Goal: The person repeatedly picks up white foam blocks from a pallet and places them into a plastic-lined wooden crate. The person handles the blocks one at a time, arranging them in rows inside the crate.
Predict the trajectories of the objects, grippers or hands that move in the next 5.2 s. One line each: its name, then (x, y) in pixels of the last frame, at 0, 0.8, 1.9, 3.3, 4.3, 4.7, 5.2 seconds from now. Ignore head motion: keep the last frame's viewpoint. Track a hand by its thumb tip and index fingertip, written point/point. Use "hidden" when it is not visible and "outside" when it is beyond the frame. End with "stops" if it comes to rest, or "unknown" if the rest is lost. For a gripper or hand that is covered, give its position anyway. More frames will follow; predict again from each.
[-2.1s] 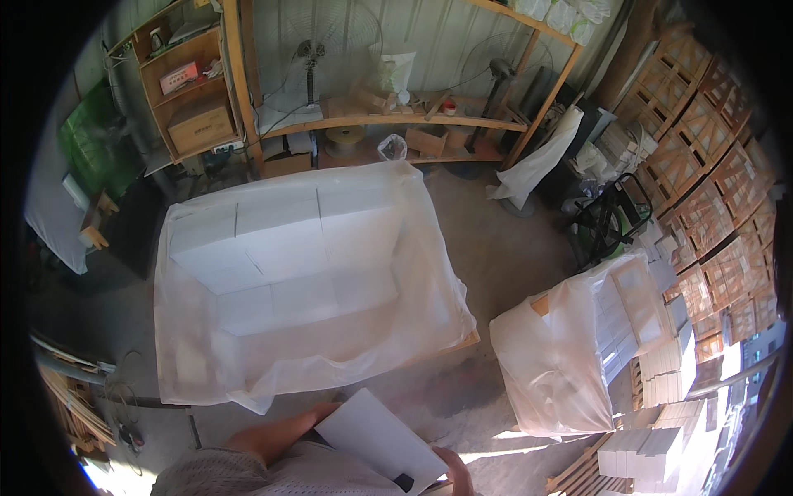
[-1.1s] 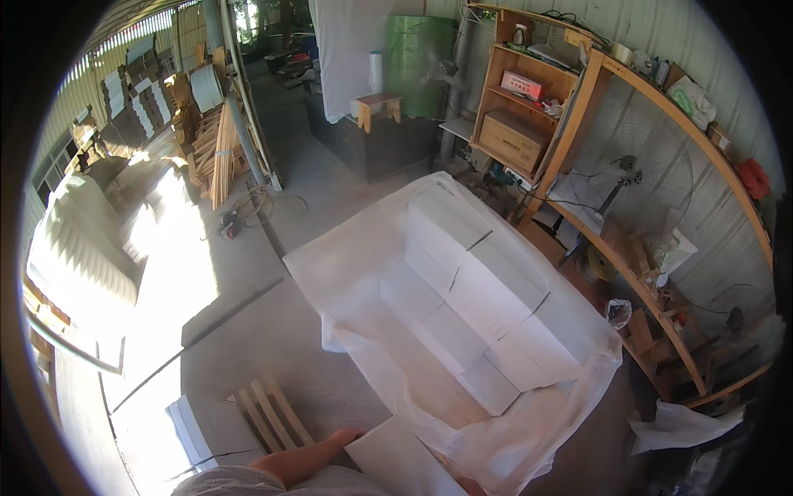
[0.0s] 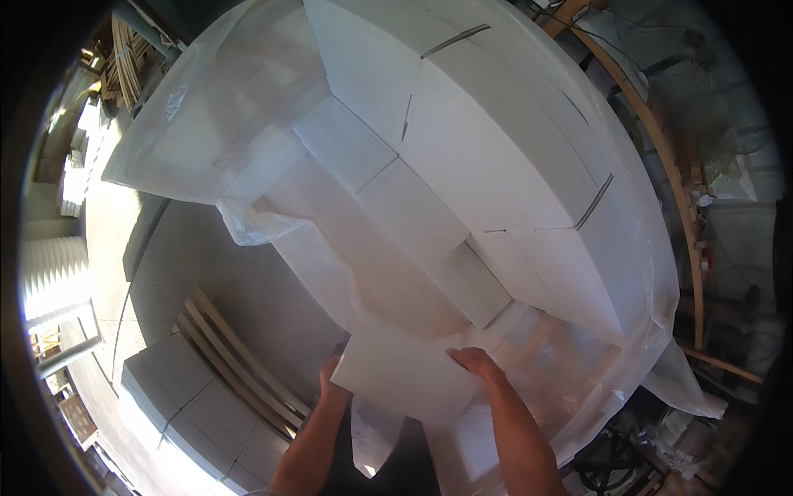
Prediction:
white rectangular block: (403, 370) (456, 325) (462, 305) (476, 282) stops
left hand: (339, 358)/(351, 355) (404, 307)/(411, 301) (423, 284)/(432, 279) (377, 359)/(383, 362) (269, 368)/(269, 369) (259, 357)/(259, 354) (237, 284)/(238, 283)
right hand: (452, 354)/(455, 360) (498, 319)/(501, 322) (481, 353)/(482, 348) (397, 373)/(397, 368) (388, 459)/(382, 453) (360, 478)/(358, 472) (273, 455)/(270, 448)

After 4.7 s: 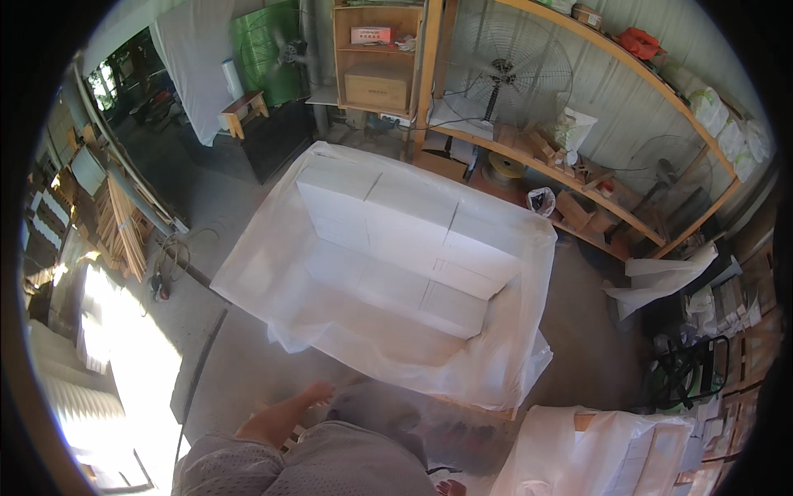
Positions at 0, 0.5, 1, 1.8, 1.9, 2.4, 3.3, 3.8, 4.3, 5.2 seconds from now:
left hand: (335, 388)/(333, 392) (310, 344)/(308, 347) (350, 339)/(346, 341) (365, 396)/(363, 392) (370, 397)/(368, 392) (348, 406)/(346, 399) (283, 406)/(283, 399) (250, 468)/(254, 464) (240, 432)/(239, 430) (243, 461)/(241, 457)
right hand: (447, 478)/(443, 477) (366, 479)/(362, 477) (296, 462)/(293, 458) (253, 411)/(252, 407) (247, 388)/(247, 388) (219, 382)/(220, 379) (191, 416)/(194, 415) (185, 423)/(188, 425) outside (251, 488)/(254, 490)

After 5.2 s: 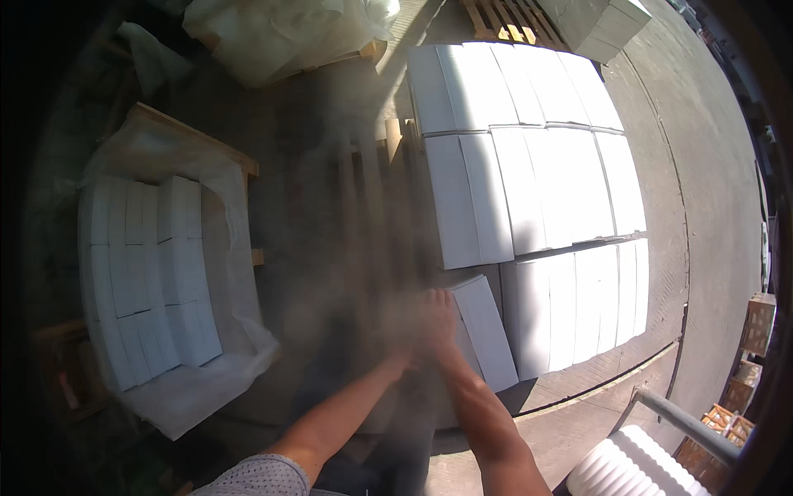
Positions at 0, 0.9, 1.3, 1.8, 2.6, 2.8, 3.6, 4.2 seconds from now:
white rectangular block: (475, 335) (463, 348) (442, 357) (340, 387) (200, 336) (193, 324) (189, 324) (177, 343)
left hand: (420, 339)/(425, 344) (444, 339)/(451, 341) (430, 342)/(438, 342) (312, 378)/(324, 369) (194, 361)/(193, 344) (192, 354)/(187, 338) (187, 329)/(191, 335) (186, 334)/(191, 342)
right hand: (427, 305)/(429, 297) (496, 320)/(492, 312) (469, 323)/(468, 327) (368, 344)/(372, 349) (185, 301)/(199, 297) (178, 297)/(192, 294) (181, 315)/(186, 313) (165, 342)/(164, 337)

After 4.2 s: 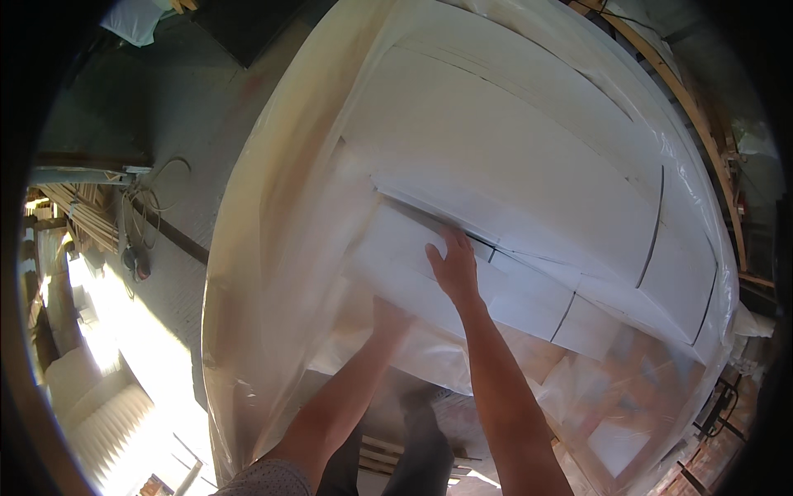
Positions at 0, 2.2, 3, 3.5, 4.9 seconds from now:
white rectangular block: (415, 267) (422, 242) stops
left hand: (417, 302)/(403, 278) (385, 346)/(376, 341) (389, 425)/(379, 417) (374, 382)/(361, 369) (377, 468)/(371, 452)
right hand: (435, 246)/(447, 231) (459, 415)/(454, 417) (452, 479)/(447, 479) (371, 487)/(365, 479) (255, 482)/(252, 474)

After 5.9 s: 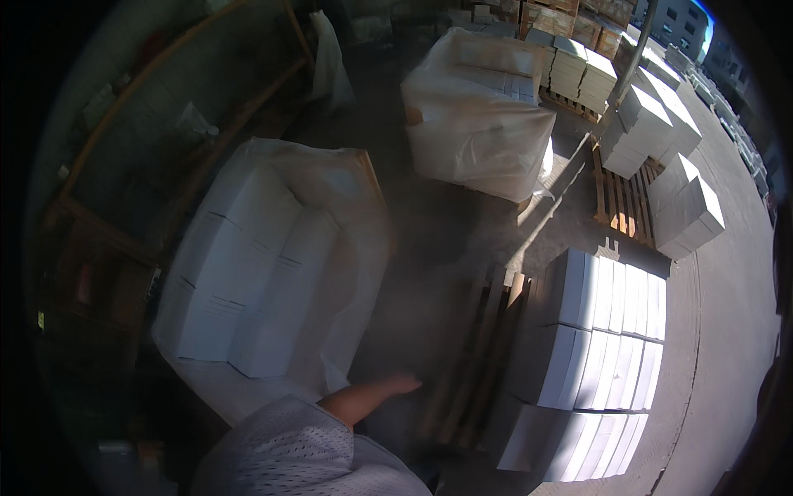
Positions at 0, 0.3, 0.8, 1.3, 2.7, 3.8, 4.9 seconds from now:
white rectangular block: (514, 434) (514, 434) (514, 434) (520, 435) (493, 444) (418, 446) (358, 343)
left hand: (419, 386)/(413, 384) (453, 407)/(447, 398) (509, 414)/(507, 406) (519, 404)/(519, 399) (487, 428)/(490, 433) (397, 432)/(409, 431) (332, 356)/(337, 344)
right hand: (456, 488)/(449, 489) (476, 483)/(472, 483) (517, 426)/(526, 416) (520, 410)/(525, 405) (525, 438)/(521, 438) (447, 430)/(440, 434) (351, 309)/(358, 313)

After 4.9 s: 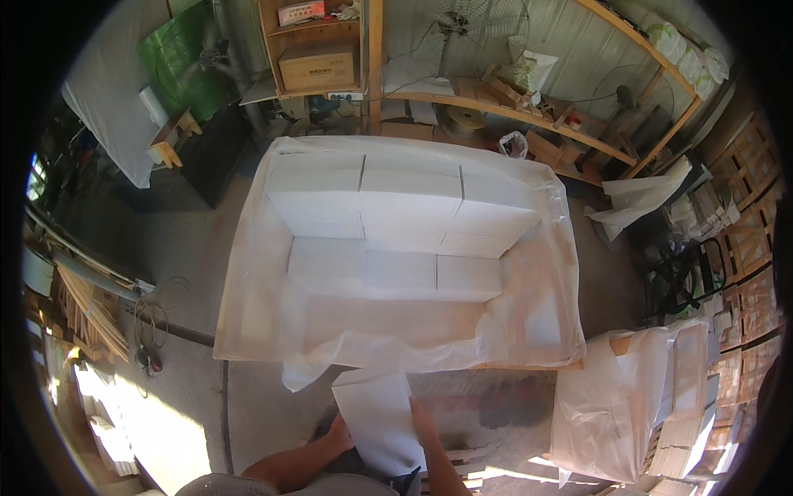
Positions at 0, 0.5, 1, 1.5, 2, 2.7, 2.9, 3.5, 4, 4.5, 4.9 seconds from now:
white rectangular block: (378, 422) (382, 368) (394, 326) (389, 272) (397, 278) (398, 266) stops
left hand: (353, 404)/(368, 400) (359, 364)/(375, 360) (378, 343)/(387, 339) (408, 297)/(396, 294) (384, 299)/(384, 297) (377, 281)/(380, 278) (374, 301)/(380, 302) (330, 359)/(331, 366) (344, 302)/(343, 309) (334, 350)/(331, 355) (339, 364)/(335, 367)
right hand: (411, 404)/(408, 402) (411, 359)/(411, 358) (409, 315)/(413, 318) (394, 255)/(402, 257) (442, 292)/(446, 293) (445, 279)/(440, 280) (446, 276)/(438, 277) (406, 359)/(401, 361) (430, 406)/(426, 404) (428, 421)/(425, 421) (424, 488)/(413, 489)

